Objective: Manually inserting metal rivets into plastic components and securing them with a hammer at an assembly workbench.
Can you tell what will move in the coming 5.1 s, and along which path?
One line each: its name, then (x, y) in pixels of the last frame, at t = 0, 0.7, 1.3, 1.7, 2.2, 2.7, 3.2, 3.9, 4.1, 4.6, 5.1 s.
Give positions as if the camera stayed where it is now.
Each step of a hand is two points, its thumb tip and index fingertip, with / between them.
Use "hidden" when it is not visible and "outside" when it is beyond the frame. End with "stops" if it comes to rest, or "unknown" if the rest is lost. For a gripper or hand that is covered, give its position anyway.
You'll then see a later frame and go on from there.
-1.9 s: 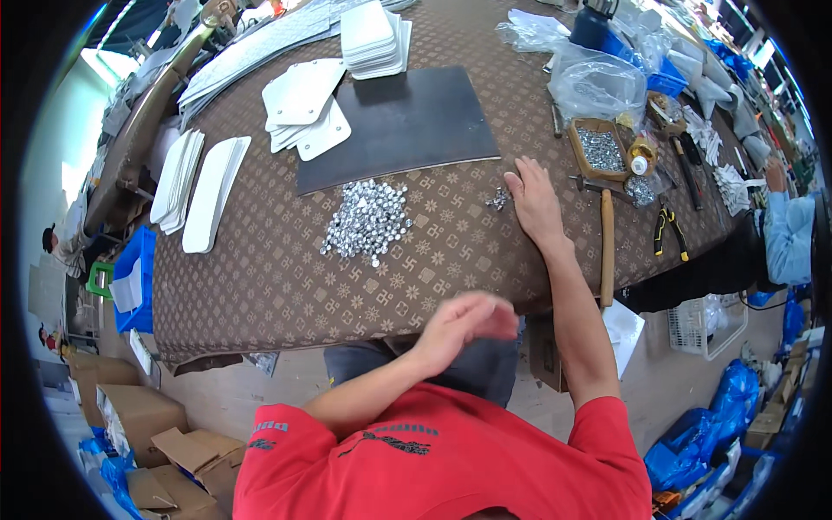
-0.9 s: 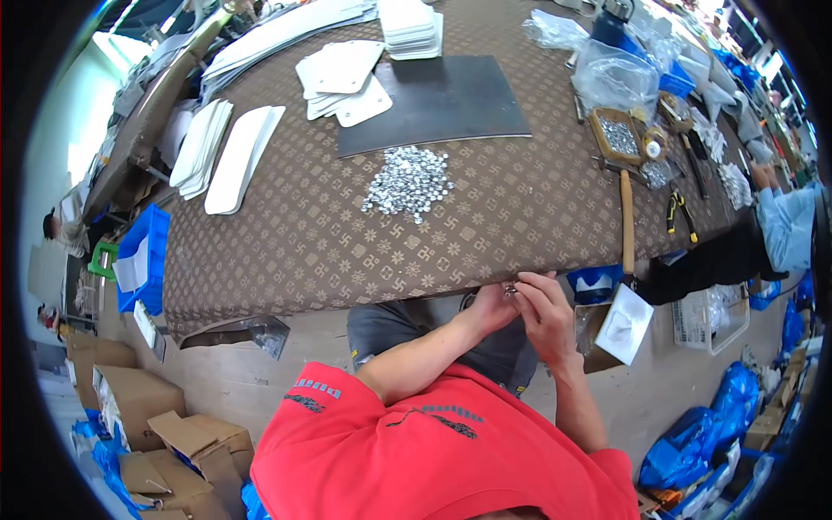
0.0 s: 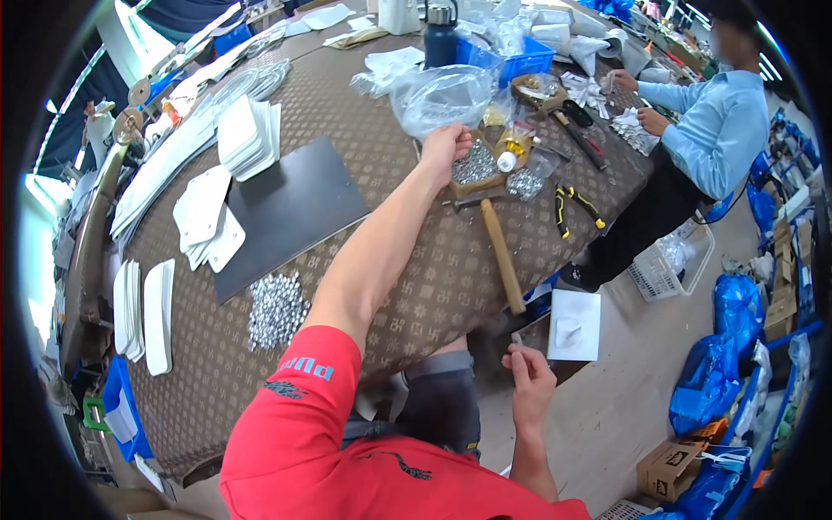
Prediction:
wooden-handled hammer: (498, 244) (498, 244) (498, 244) (498, 244) (498, 244) (498, 244) (498, 244) (498, 244) (498, 244) (498, 244) (522, 217)
pile of silver rivet caps: (277, 311) (277, 311) (289, 304) (293, 307) (299, 342) (302, 321) (309, 313) (344, 283) (383, 251) (401, 199) (407, 184)
left hand: (456, 119)/(466, 128) (254, 325)/(240, 293) (298, 319)/(270, 271) (296, 331)/(275, 287) (313, 367)/(285, 323) (305, 342)/(286, 292) (333, 364)/(308, 290) (360, 313)/(337, 258) (397, 279)/(377, 230) (392, 206)/(379, 175) (337, 273)/(318, 225)
right hand: (517, 354)/(514, 349) (333, 317)/(319, 299) (300, 289)/(295, 271) (510, 57)/(515, 61) (493, 80)/(495, 65) (442, 77)/(433, 60) (334, 301)/(324, 270) (432, 257)/(435, 253) (456, 249)/(461, 249) (472, 250)/(472, 244) (511, 224)/(512, 218)

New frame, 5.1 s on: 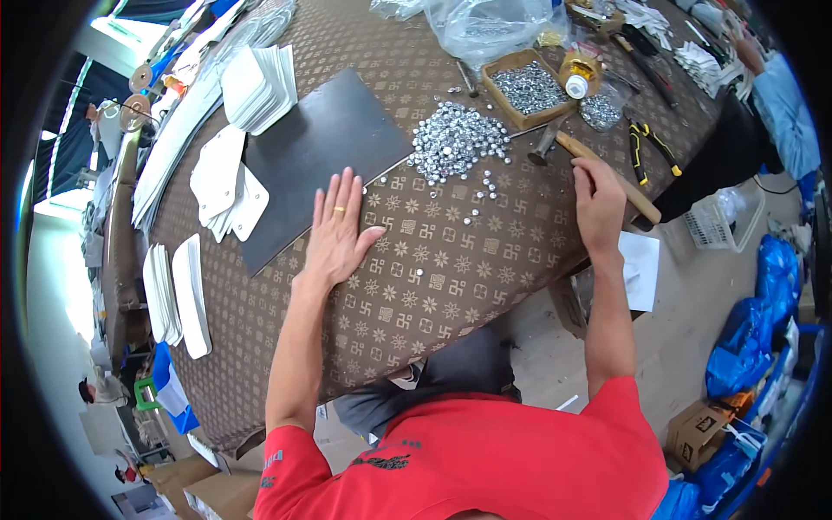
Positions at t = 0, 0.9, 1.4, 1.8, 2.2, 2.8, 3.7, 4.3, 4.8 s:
wooden-handled hammer: (591, 164) (588, 163) (574, 169) (579, 170) (576, 178) (614, 211) stops
dark rectangular work mat: (321, 162) (321, 162) (321, 162) (321, 162) (321, 162) (321, 162) (329, 221) (340, 324) (342, 321)
stack of white riveted panels: (226, 183) (226, 183) (226, 183) (226, 183) (226, 183) (226, 183) (226, 183) (226, 183) (243, 201)
left hand: (382, 229)/(354, 178) (480, 227)/(453, 169) (494, 153)/(492, 122) (551, 210)/(562, 179) (505, 194)/(504, 154) (278, 244)/(264, 230) (303, 170)/(283, 170) (245, 277)/(231, 276) (236, 206)/(244, 221)
right hand: (577, 169)/(578, 163) (604, 148)/(605, 144) (607, 190)/(605, 184) (617, 207)/(608, 205) (605, 210)/(599, 207) (619, 338)/(618, 329) (333, 144)/(339, 123) (341, 232)/(344, 206) (256, 192)/(277, 179)

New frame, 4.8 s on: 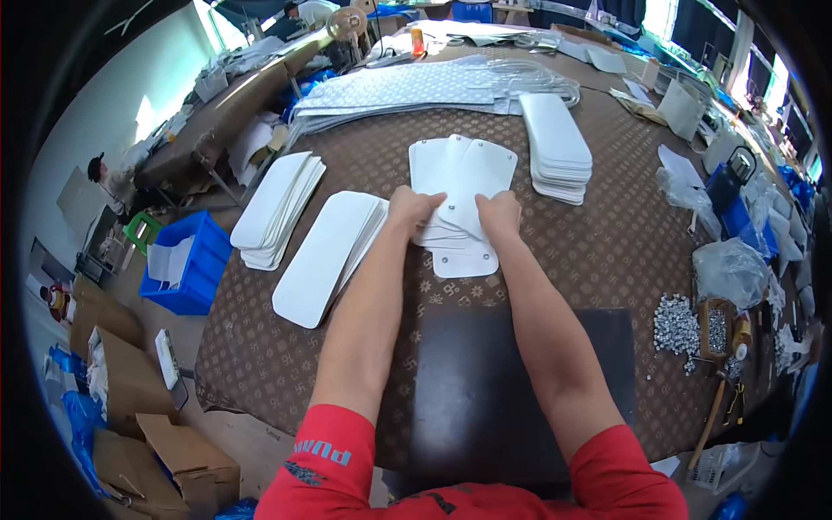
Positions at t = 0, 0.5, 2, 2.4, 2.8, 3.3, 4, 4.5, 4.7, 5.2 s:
stack of white riveted panels: (460, 198) (451, 212) (331, 363) (410, 394) stops
white panel with four rivets: hidden hidden (314, 346) (325, 322) (510, 397) (561, 419) (535, 404) stops
steel rivet-setting punch: hidden hidden hidden hidden (686, 376) (603, 440) hidden hidden hidden hidden
left hand: (443, 193)/(425, 208) (433, 202)/(435, 209) (297, 403)/(310, 380) (273, 363)/(269, 337) (494, 429)/(518, 411) (574, 450)/(603, 435) (516, 412)/(537, 395) (510, 426)/(522, 411) (507, 427)/(519, 414) (526, 436)/(546, 419)
right hand: (472, 201)/(490, 207) (465, 205)/(463, 206) (664, 262)/(662, 262) (705, 285)/(709, 284) (678, 378)/(684, 365) (592, 448)/(596, 433) (726, 344)/(725, 341) (728, 317)/(726, 310) (728, 320)/(728, 315) (771, 333)/(766, 338)

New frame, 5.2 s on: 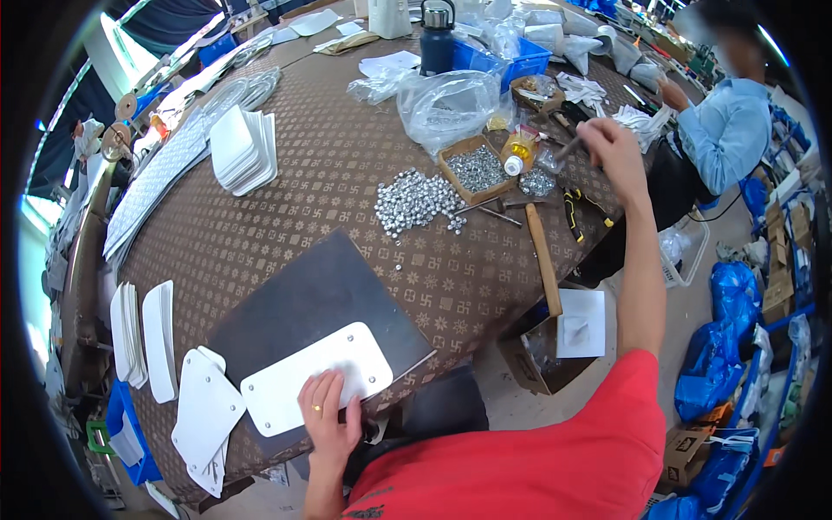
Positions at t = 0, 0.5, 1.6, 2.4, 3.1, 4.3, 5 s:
amber drink bottle: (519, 151) (518, 142) outside hidden hidden (405, 485) (448, 464)
white bottle cap: (514, 165) (515, 155) outside (375, 340) (386, 453) hidden (482, 475)
left hand: (349, 396)/(343, 376) (384, 249)/(381, 225) outside unknown
right hand: (582, 129)/(582, 139) (508, 159)/(529, 142) (449, 493)/outside (379, 350)/(363, 309) (393, 438)/(371, 425) (512, 491)/(513, 477) (504, 475)/(521, 458)

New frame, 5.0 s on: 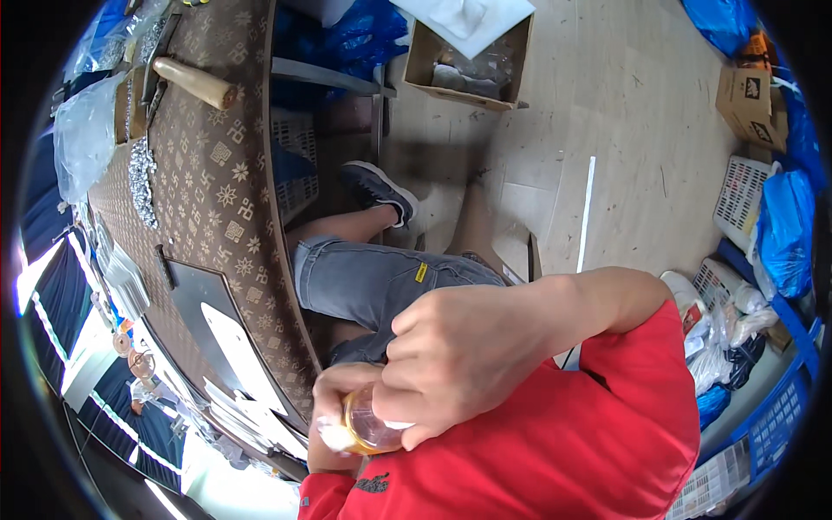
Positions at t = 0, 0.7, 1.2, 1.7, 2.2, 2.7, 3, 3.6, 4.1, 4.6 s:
wooden-handled hammer: (185, 78) (185, 78) (185, 78) (185, 78) (228, 92) (96, 155) (227, 407) (210, 365) (229, 436) (248, 410)
white panel with four rivets: (243, 357) (243, 357) (243, 357) (243, 357) (243, 357) (243, 357) (306, 380) (298, 339) (292, 354) (292, 354)
steel rivet-setting punch: (165, 266) (165, 266) (165, 266) (165, 266) (203, 264) (267, 439) (280, 438) (273, 424) (283, 412) (282, 414)
amber drink bottle: (360, 420) (359, 306) (319, 134) hidden hidden hidden hidden hidden hidden hidden
white bottle cap: (399, 421) (388, 288) (337, 129) hidden hidden hidden hidden hidden hidden hidden
left hand: (401, 436)/(446, 351) (378, 327)/(339, 283) (248, 394)/(209, 396) (332, 419)/(300, 416) (216, 245)/(206, 244) (277, 407)/(271, 399) (291, 403)/(281, 399) (286, 388)/(277, 384) (294, 378)/(291, 374) (293, 379)/(288, 376)
right hand: (408, 427)/(422, 391) (385, 307)/(406, 286) (327, 140)/(338, 132) (412, 163)/(408, 157) (274, 30)/outside (232, 73)/(256, 56) (299, 368)/(287, 350) (270, 333)/(266, 314) (257, 419)/(265, 413) (296, 381)/(302, 380)

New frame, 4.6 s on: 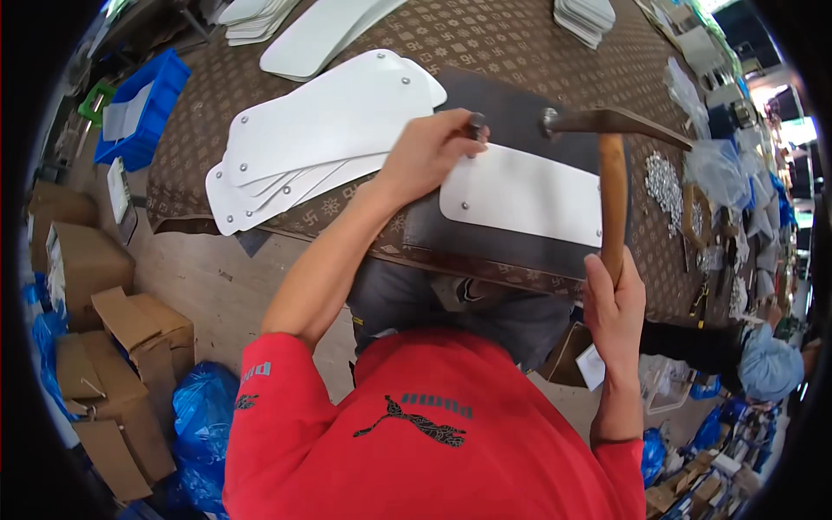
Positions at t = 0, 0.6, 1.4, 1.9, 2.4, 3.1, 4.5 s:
wooden-handled hammer: (612, 188) (768, 366) (686, 260) (665, 227) (742, 304) (677, 252) (685, 284)
white panel with four rivets: (526, 194) (526, 194) (526, 194) (526, 194) (526, 194) (536, 169) (552, 242)
steel rivet-setting punch: (476, 129) (480, 183) (610, 145) (616, 164) (615, 193) hidden (578, 218)
left hand: (477, 146)/(479, 137) (468, 194)/(478, 186) (594, 150)/(598, 149) (593, 164)/(598, 162) (590, 193)/(597, 194) (537, 209)/(543, 178) (543, 214)/(532, 200)
right hand: (589, 258)/(593, 271) (606, 302)/(612, 301) (647, 304)/(641, 314) (643, 268)/(644, 277) (682, 332)/(676, 339) (645, 281)/(635, 295) (624, 229)/(603, 212)

